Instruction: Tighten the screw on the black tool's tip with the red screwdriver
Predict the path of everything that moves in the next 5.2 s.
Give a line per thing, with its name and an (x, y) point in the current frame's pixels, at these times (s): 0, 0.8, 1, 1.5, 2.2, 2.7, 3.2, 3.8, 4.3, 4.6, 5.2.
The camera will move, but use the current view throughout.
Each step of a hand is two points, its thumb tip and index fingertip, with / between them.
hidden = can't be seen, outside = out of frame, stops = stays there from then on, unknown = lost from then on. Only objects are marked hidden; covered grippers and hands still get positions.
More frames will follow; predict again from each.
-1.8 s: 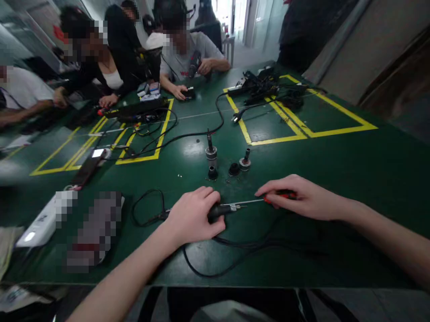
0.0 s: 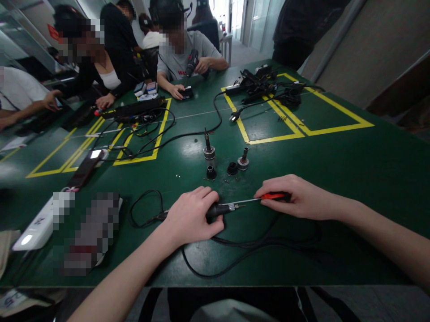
right hand: (261, 201)/(255, 205) (261, 198)/(255, 203) (261, 195)/(255, 203) (260, 201)/(254, 203) (257, 194)/(254, 204) (259, 199)/(254, 198) (255, 194)/(253, 196) (258, 194)/(255, 200) (261, 194)/(255, 200) (262, 199)/(255, 198) (263, 199)/(252, 196)

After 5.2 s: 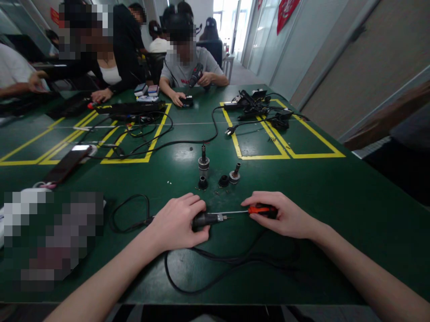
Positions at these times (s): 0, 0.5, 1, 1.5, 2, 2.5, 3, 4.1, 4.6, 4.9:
right hand: (250, 214)/(240, 210) (250, 211)/(240, 209) (249, 211)/(243, 213) (250, 210)/(242, 212) (249, 208)/(240, 211) (250, 208)/(240, 211) (251, 212)/(242, 210) (254, 216)/(243, 211) (253, 215)/(241, 209) (251, 212)/(250, 211)

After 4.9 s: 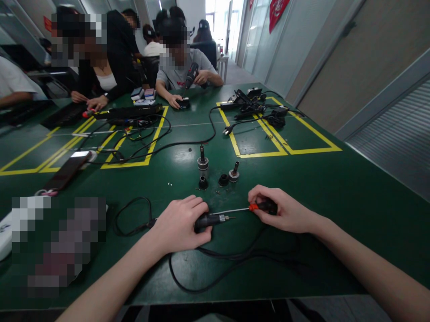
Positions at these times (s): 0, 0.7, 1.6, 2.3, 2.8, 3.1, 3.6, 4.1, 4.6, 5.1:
right hand: (252, 210)/(251, 209) (254, 212)/(256, 211) (249, 215)/(243, 206) (249, 208)/(242, 210) (249, 208)/(240, 208) (250, 216)/(243, 208) (251, 212)/(244, 209) (251, 211)/(246, 214) stops

